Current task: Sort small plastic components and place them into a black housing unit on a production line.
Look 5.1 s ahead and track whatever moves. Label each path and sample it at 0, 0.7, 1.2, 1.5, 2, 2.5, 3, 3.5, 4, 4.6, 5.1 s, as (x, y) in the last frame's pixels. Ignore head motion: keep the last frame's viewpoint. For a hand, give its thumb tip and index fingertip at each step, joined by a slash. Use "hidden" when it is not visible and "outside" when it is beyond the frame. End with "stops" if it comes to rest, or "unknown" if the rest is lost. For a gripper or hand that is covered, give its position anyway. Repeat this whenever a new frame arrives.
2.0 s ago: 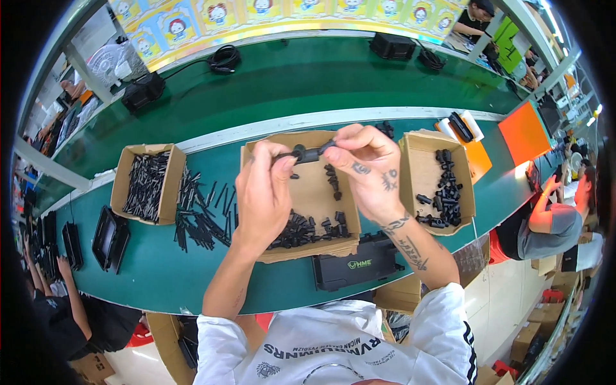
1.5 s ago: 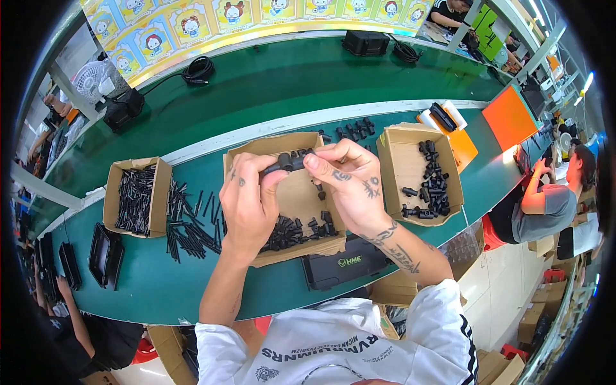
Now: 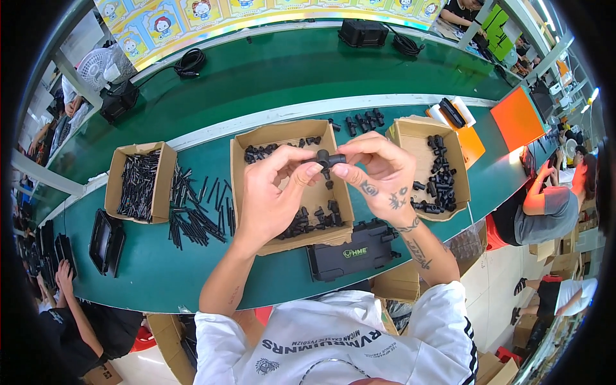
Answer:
black plastic T-shaped connector: (325, 160) (333, 159) (336, 175) (353, 192) (374, 174) (358, 180) (359, 181) (359, 181) (359, 181) (359, 181) hidden
black plastic T-shaped connector: hidden hidden hidden hidden hidden hidden hidden hidden (421, 200) (425, 185) (336, 178)
left hand: (317, 165)/(314, 160) (346, 195)/(310, 149) (334, 193)/(318, 155) (349, 221)/(342, 172) (345, 206)/(329, 151) (311, 204)/(301, 174) (287, 199)/(283, 165) (267, 199)/(275, 168) (267, 198)/(270, 190) (274, 190)/(279, 183) (305, 161)/(303, 150)
right hand: (336, 171)/(341, 148) (348, 177)/(355, 166) (344, 203)/(349, 163) (359, 221)/(363, 169) (372, 196)/(377, 156) (365, 194)/(356, 165) (366, 195)/(358, 165) (423, 200)/(427, 189) (416, 209)/(417, 199) (424, 182)/(419, 175) (334, 193)/(331, 168)

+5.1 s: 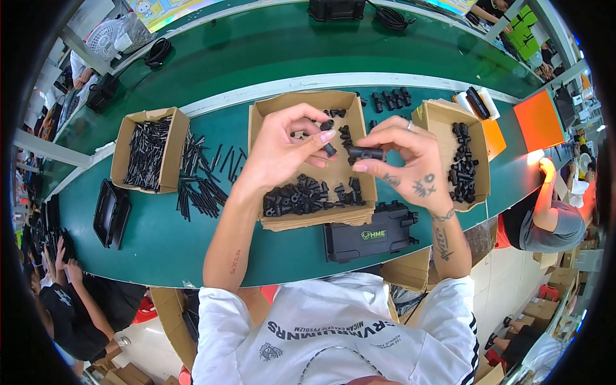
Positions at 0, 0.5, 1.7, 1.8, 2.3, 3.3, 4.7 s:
black plastic T-shaped connector: (364, 154) (360, 147) (363, 155) (364, 157) (351, 143) (360, 151) (312, 98)
small black plastic plug: (327, 125) (342, 118) (359, 151) (361, 152) hidden hidden hidden
left hand: (331, 133)/(328, 121) (346, 130)/(341, 115) (341, 170)/(365, 153) (345, 172)/(371, 157) (343, 143)/(355, 129) (348, 156)/(355, 132) (297, 103)/(297, 90)
right hand: (360, 170)/(359, 143) (352, 163)/(362, 140) (367, 146)/(357, 145) (368, 149)/(359, 148) (364, 146)/(358, 137) (370, 162)/(377, 148) (319, 153)/(318, 143)

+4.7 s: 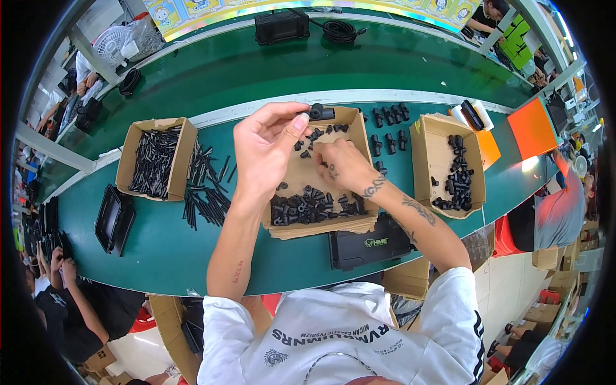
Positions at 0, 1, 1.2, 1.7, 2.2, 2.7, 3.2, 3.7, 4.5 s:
black plastic T-shaped connector: (320, 114) (350, 135) (349, 141) (366, 190) (392, 188) (405, 207) (388, 214) (387, 222) (394, 166)
left hand: (307, 118)/(305, 106) (340, 143)/(341, 128) (339, 148)/(340, 130) (355, 181)/(342, 158) (397, 226)/(379, 169) (400, 230)/(396, 186) (384, 178)/(380, 202) (382, 186)/(382, 205) (351, 173)/(339, 174)
right hand: (322, 166)/(322, 157) (362, 142)/(364, 127) (365, 154)/(367, 135) (367, 236)/(360, 158) (412, 237)/(397, 136) (401, 243)/(422, 170) (388, 235)/(389, 222) (386, 237)/(393, 211) (399, 180)/(397, 153)

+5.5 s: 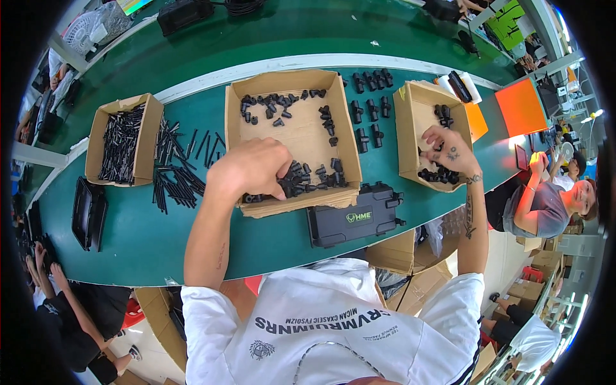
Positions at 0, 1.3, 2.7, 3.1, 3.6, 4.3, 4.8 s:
black plastic T-shaped connector: (438, 144) (353, 106) (331, 103) (323, 96) (309, 82) (329, 92) (349, 115)
left hand: (276, 193)/(275, 171) (312, 102)/(312, 86) (317, 114)/(317, 94) (310, 104)/(310, 89) (299, 91)/(295, 82) (305, 94)/(317, 92) (316, 109)/(331, 117)
right hand: (425, 149)/(428, 138) (348, 128)/(356, 95) (333, 117)/(339, 86) (335, 108)/(336, 89) (301, 128)/(303, 100) (361, 105)/(362, 85) (369, 123)/(376, 117)

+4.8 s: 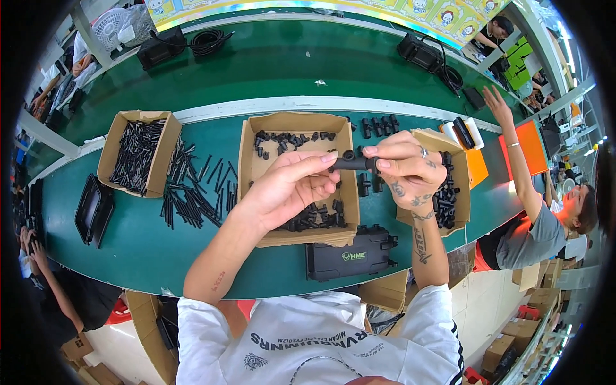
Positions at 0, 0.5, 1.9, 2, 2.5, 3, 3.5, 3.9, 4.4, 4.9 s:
black plastic T-shaped connector: (353, 163) (376, 181) (390, 296) (388, 297) (383, 295) (411, 262) (400, 249) stops
left hand: (324, 154)/(337, 162) (350, 174)/(357, 175) (383, 287)/(386, 267) (383, 292)/(385, 268) (383, 314)/(375, 277) (379, 288)/(379, 260) (360, 273)/(371, 249) stops
right hand: (371, 171)/(377, 167) (385, 206)/(398, 196) (385, 313)/(392, 283) (381, 316)/(390, 284) (382, 324)/(398, 265) (406, 279)/(416, 254) (407, 260)/(401, 243) (409, 260)/(402, 245) (411, 260)/(403, 245) (405, 268)/(401, 248)

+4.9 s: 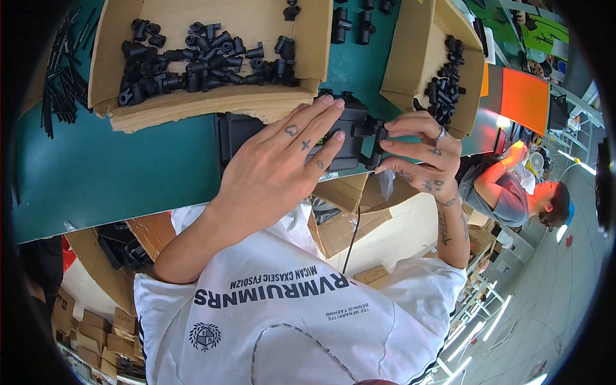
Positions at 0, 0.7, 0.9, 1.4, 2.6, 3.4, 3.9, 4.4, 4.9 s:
black plastic T-shaped connector: (378, 147) (377, 143) (376, 143) (373, 141) (391, 188) hidden hidden hidden hidden
black housing with green HME logo: (292, 139) (293, 139) (292, 138) (295, 136) (308, 176) hidden hidden hidden hidden
left hand: (311, 171)/(338, 138) (308, 175)/(339, 139) (318, 172)/(357, 135) (323, 172)/(369, 132) (338, 216)/(364, 171) (240, 74)/(267, 33) (226, 64)/(251, 32) (220, 72)/(236, 44) unknown
right hand: (381, 174)/(383, 145) (383, 163)/(378, 146) (385, 170)/(377, 144) (366, 156)/(382, 127) (367, 203)/(393, 143) unknown

